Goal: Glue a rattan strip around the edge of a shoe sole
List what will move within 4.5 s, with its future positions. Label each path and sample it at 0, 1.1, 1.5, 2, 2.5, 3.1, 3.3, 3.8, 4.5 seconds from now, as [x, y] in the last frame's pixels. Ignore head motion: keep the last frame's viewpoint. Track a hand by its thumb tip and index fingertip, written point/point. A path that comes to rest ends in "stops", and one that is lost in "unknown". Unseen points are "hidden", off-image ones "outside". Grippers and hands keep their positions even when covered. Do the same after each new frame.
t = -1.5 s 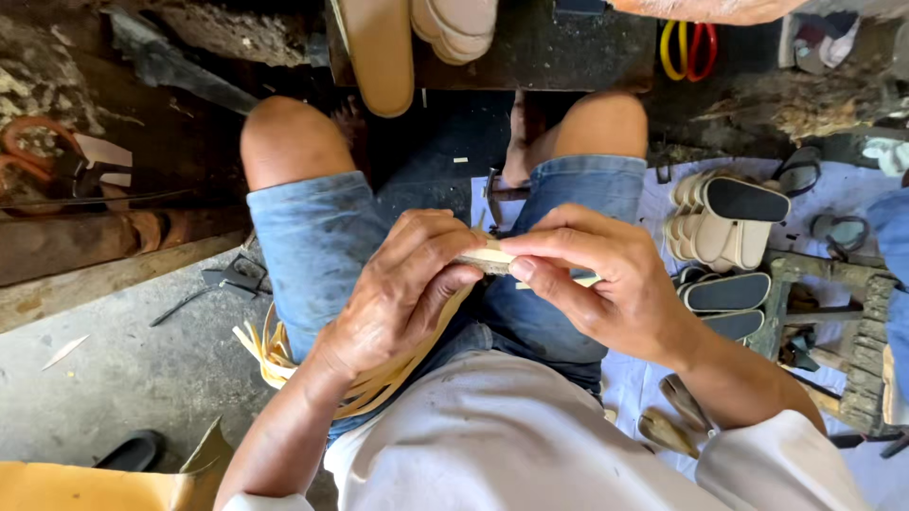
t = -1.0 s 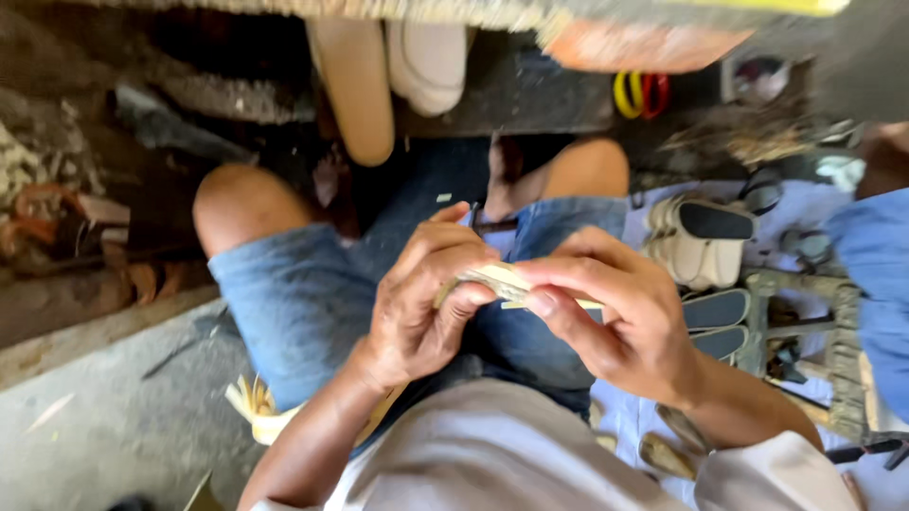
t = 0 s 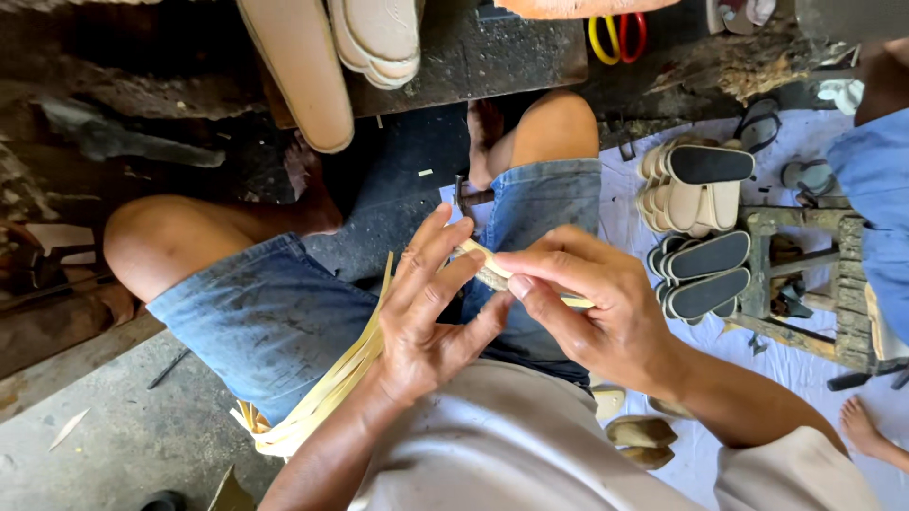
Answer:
beige shoe sole: [494, 274] [391, 243] [368, 284] [364, 286] [359, 288] [371, 295] [374, 294] [352, 316] [315, 310]
thin rattan strip: [491, 261] [386, 232] [345, 268] [358, 279] [353, 280] [366, 288] [367, 288] [313, 272] [255, 274]
left hand: [511, 299]/[481, 260] [411, 264]/[370, 223] [349, 284]/[339, 259] [350, 295]/[349, 265] [347, 296]/[345, 270] [365, 320]/[356, 296] [362, 315]/[356, 300] [269, 295]/[287, 270] [267, 285]/[236, 263]
right hand: [522, 281]/[494, 259] [426, 248]/[396, 225] [373, 268]/[343, 262] [377, 278]/[360, 275] [373, 276]/[350, 279] [392, 282]/[368, 281] [396, 284]/[369, 281] [337, 282]/[317, 263] [282, 281]/[257, 272]

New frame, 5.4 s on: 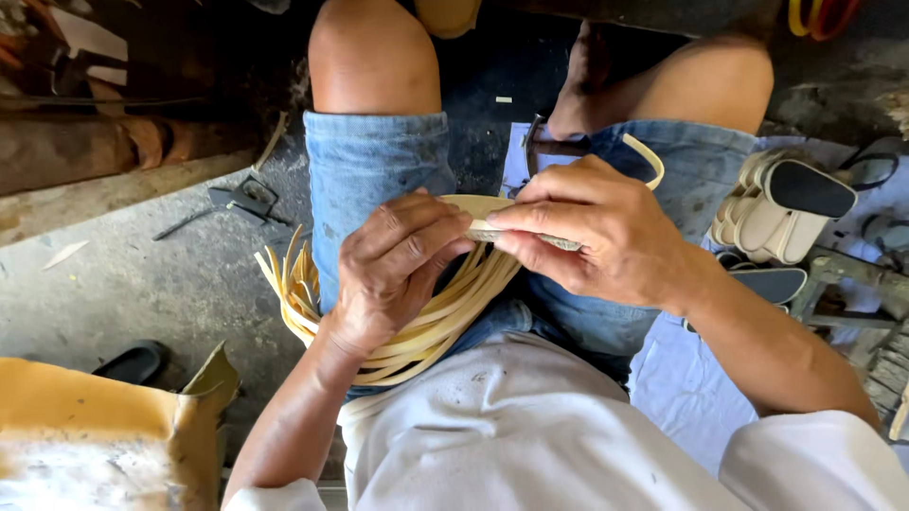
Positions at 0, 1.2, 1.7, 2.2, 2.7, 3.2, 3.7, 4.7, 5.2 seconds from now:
beige shoe sole: [480, 217] [490, 223] [492, 234] [492, 231] [491, 232] [491, 232] [503, 233] [519, 235] [518, 232]
thin rattan strip: [483, 226] [493, 227] [494, 239] [496, 241] [497, 245] [496, 248] [509, 249] [525, 252] [534, 252]
left hand: [466, 246]/[467, 224] [482, 245]/[474, 211] [480, 261]/[473, 233] [473, 262]/[484, 244] [482, 266]/[486, 249] [476, 265]/[486, 255] [493, 269]/[496, 254] [513, 266]/[516, 259] [518, 266]/[536, 252]
right hand: [501, 237]/[490, 220] [525, 234]/[509, 223] [523, 241]/[502, 233] [522, 248]/[503, 237] [530, 243]/[502, 235] [523, 249]/[499, 243] [540, 251]/[517, 241] [553, 257]/[536, 247] [545, 257]/[537, 248]

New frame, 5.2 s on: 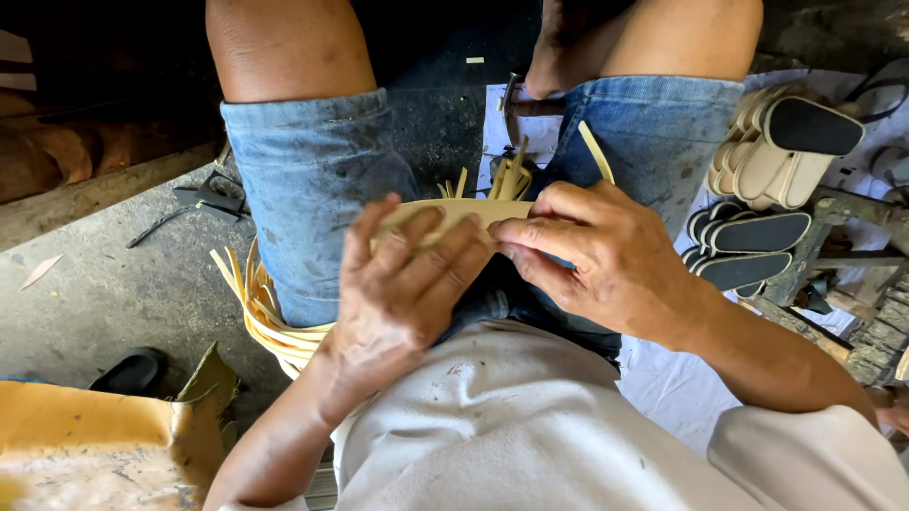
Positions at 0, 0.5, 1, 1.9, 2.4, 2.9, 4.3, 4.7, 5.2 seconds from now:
beige shoe sole: [472, 217] [488, 220] [489, 219] [417, 225] [245, 222] [270, 255] [272, 252] [277, 271] [277, 271]
thin rattan strip: [491, 237] [501, 236] [501, 235] [465, 212] [309, 249] [309, 252] [336, 274] [338, 279] [332, 273]
left hand: [473, 256]/[492, 238] [484, 250]/[490, 245] [481, 249]/[492, 239] [360, 379]/[296, 356] [313, 256]/[245, 238] [309, 269]/[278, 250] [330, 282]/[312, 269] [293, 309]/[319, 287] [290, 306]/[318, 290]
right hand: [506, 240]/[495, 232] [536, 239]/[518, 232] [533, 241]/[516, 232] [502, 223]/[506, 211] [316, 270]/[319, 255] [339, 263]/[318, 235] [365, 278]/[326, 266] [387, 277]/[344, 267] [396, 255]/[342, 260]

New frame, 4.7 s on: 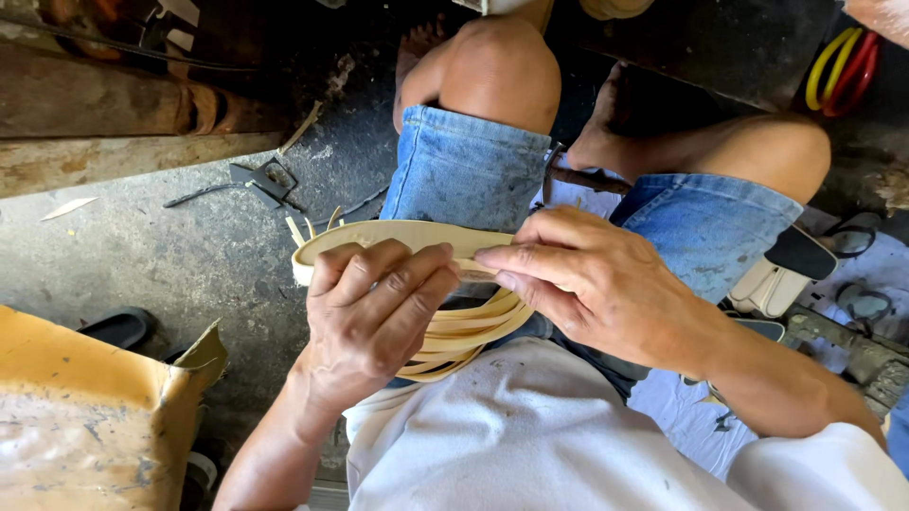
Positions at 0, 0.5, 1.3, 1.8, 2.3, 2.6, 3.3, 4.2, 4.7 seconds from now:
beige shoe sole: [423, 247] [418, 248] [427, 250] [431, 246] [432, 244] [426, 248] [417, 232] [442, 242] [543, 254]
thin rattan strip: [472, 265] [463, 260] [483, 257] [478, 255] [477, 252] [478, 259] [465, 148] [481, 156] [631, 267]
scissors with red and yellow handles: [841, 70] [841, 70] [841, 70] [841, 70] [841, 70] [841, 70] [841, 70] [834, 83] [728, 279]
left hand: [439, 279]/[455, 267] [429, 277]/[449, 271] [456, 277]/[464, 269] [458, 273]/[471, 264] [467, 263]/[467, 241] [469, 267]/[467, 247] [422, 275]/[402, 248] [460, 270]/[443, 212] [567, 307]/[594, 290]
right hand: [507, 274]/[474, 257] [514, 259]/[472, 252] [516, 265]/[495, 232] [522, 260]/[481, 241] [521, 250]/[480, 245] [488, 271]/[477, 248] [569, 218]/[591, 180] [806, 55]/[828, 68] [598, 268]/[623, 220]

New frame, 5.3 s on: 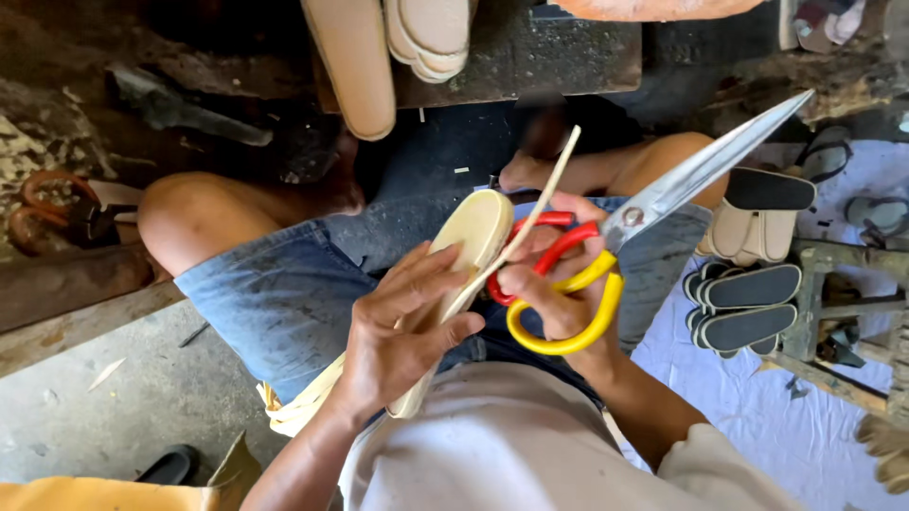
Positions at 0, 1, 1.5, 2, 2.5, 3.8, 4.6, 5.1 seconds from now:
beige shoe sole: [452, 277] [434, 235] [453, 222] [458, 214] [461, 211] [459, 237] [345, 265] [333, 269]
thin rattan strip: [490, 267] [501, 214] [522, 209] [527, 209] [527, 207] [492, 241] [364, 292] [319, 293]
scissors with red and yellow handles: [614, 234] [569, 309] [568, 338] [555, 333] [569, 334] [646, 85] [669, 52] [669, 52]
flat dark grey glue spreader: [551, 11] hidden hidden hidden hidden hidden [647, 67] outside
left hand: [474, 323]/[465, 274] [466, 234]/[468, 218] [492, 227]/[481, 227] [504, 230]/[489, 221] [504, 231]/[489, 219] [445, 266]/[451, 268] [363, 294]/[363, 293] [334, 288]/[326, 275]
right hand: [507, 276]/[549, 204] [567, 339]/[534, 308] [586, 369]/[537, 349] [564, 363]/[526, 337] [572, 346]/[544, 350] [653, 52]/[661, 64] [646, 66]/[661, 54] outside

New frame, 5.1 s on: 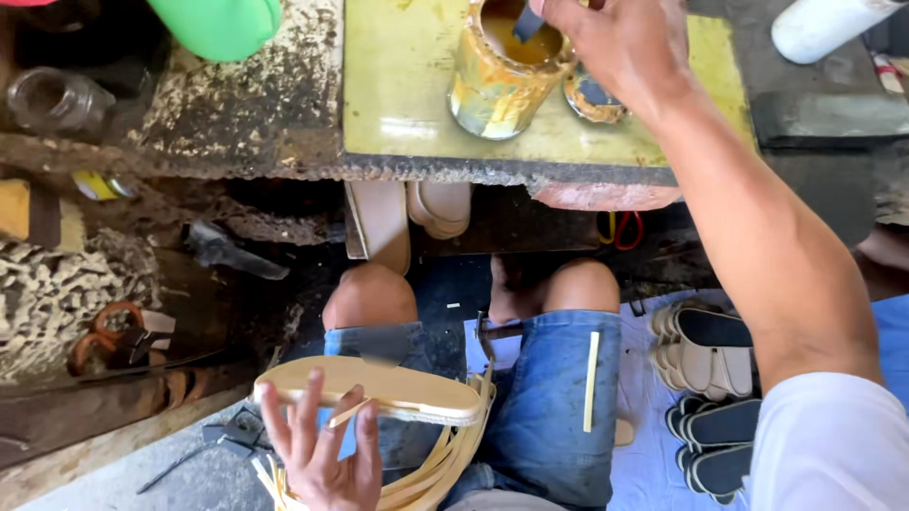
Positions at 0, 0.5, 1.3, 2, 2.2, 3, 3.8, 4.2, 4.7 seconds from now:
beige shoe sole: [369, 390] [355, 377] [361, 376] [372, 366] [370, 368] [373, 369] [380, 367] [354, 382] [374, 375]
thin rattan strip: [355, 412] [350, 365] [370, 366] [378, 331] [383, 332] [396, 343] [409, 345] [356, 366] [404, 380]
flat dark grey glue spreader: [528, 21] [484, 131] [386, 373] [445, 293] [437, 294] [430, 289] [445, 298] [540, 223] [496, 215]
left hand: [369, 408]/[361, 396] [356, 371]/[366, 357] [375, 373]/[381, 353] [385, 337]/[383, 322] [385, 342]/[388, 329] [392, 347]/[397, 338] [404, 350]/[406, 337] [361, 371]/[357, 356] [427, 428]/[377, 352]
right hand: outside [663, 141]/[646, 122] [421, 399]/[419, 376] [457, 311]/[464, 287] [448, 313]/[451, 291] [440, 305]/[447, 303] [443, 325]/[451, 326] [526, 231]/[530, 229] [442, 457]/[419, 398]

